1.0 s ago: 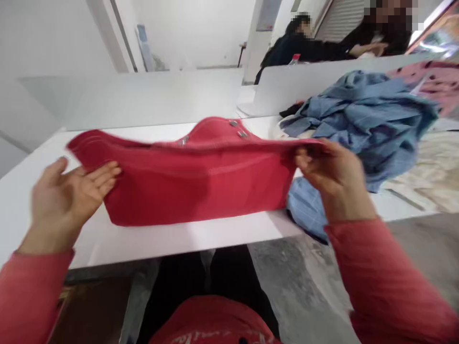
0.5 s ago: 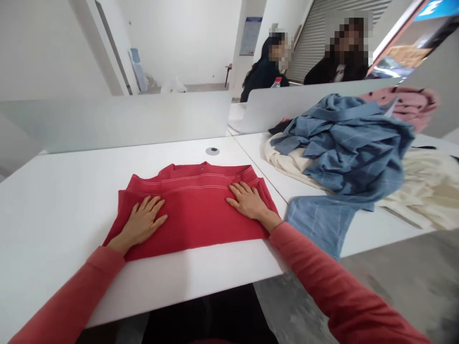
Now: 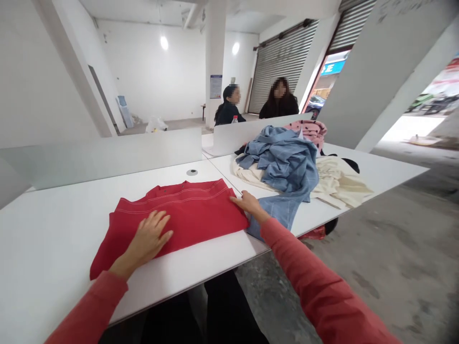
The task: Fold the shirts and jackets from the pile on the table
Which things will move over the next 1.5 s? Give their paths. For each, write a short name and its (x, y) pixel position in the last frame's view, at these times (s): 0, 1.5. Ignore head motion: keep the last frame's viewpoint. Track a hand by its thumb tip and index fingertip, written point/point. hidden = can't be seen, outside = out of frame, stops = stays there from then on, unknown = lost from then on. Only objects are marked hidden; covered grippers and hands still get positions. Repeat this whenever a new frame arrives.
red shirt: (176, 220) (140, 235)
left hand: (169, 231)/(168, 218) (151, 249)/(150, 243)
right hand: (229, 197)/(238, 194) (144, 222)/(142, 215)

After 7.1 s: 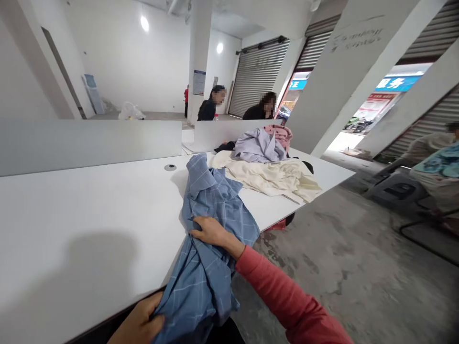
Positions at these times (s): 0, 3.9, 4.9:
blue checked shirt: (209, 244) outside (349, 287)
left hand: (171, 314)/(185, 295) outside (295, 257)/(287, 256)

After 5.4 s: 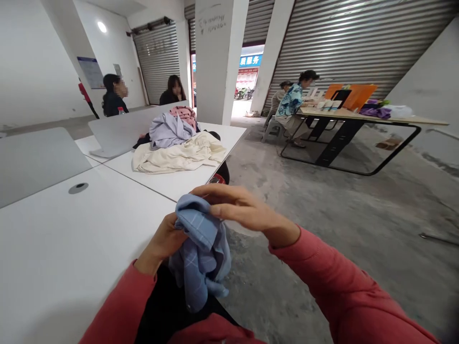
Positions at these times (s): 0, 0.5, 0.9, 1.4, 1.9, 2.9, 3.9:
blue checked shirt: (201, 248) (200, 227) (215, 209) (228, 222) (196, 267) (215, 242) (229, 236)
left hand: (201, 226)/(197, 225) (180, 203)/(181, 202) (154, 189)/(159, 189) (166, 207)/(172, 212) (137, 216)/(141, 219) (161, 226)/(164, 231) (164, 230)/(165, 245)
right hand: (211, 204)/(196, 191) (221, 197)/(217, 202) (266, 169)/(262, 170) (275, 189)/(269, 183) unknown

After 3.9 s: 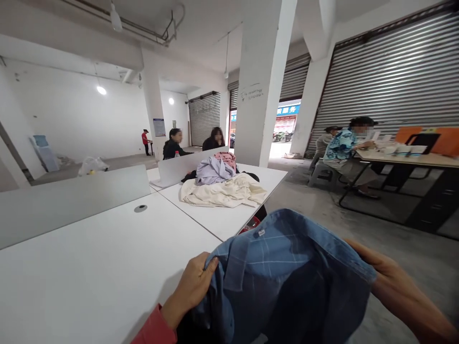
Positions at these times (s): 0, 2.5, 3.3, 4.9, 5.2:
blue checked shirt: (283, 282) (116, 226) (135, 266) (122, 289) (123, 291)
left hand: (218, 257)/(216, 273) (42, 148)/(24, 157) (125, 230)/(121, 226) outside (2, 330)/(7, 320)
right hand: (335, 255)/(328, 252) (142, 131)/(140, 130) (142, 224)/(145, 218) (205, 217)/(210, 220) (208, 231)/(209, 234)

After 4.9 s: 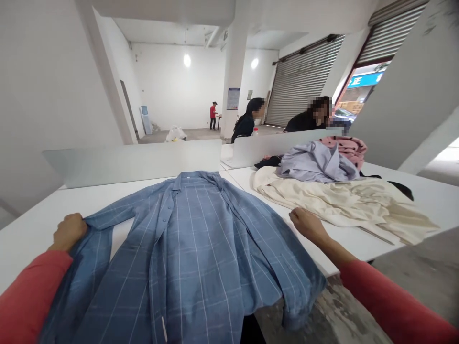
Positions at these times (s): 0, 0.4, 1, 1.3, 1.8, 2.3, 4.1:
blue checked shirt: (194, 253) (193, 253) (199, 241) (200, 240) (203, 236) (201, 231) (193, 244)
left hand: (85, 219)/(82, 221) (126, 234)/(128, 228) unknown
right hand: (288, 217)/(294, 223) (288, 236)/(288, 239) (260, 253)/(256, 238) (251, 249)/(245, 235) (352, 265)/(355, 258) (325, 281)/(323, 262) (255, 262)/(259, 269)

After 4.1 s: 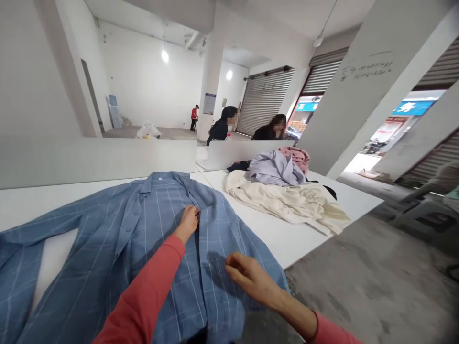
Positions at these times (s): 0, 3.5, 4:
blue checked shirt: (161, 258) (161, 237) (152, 268)
left hand: (195, 205)/(197, 205) (163, 194)/(161, 190) (166, 269)/(169, 263)
right hand: (226, 271)/(230, 278) (203, 288)/(203, 288) (253, 305)/(254, 311)

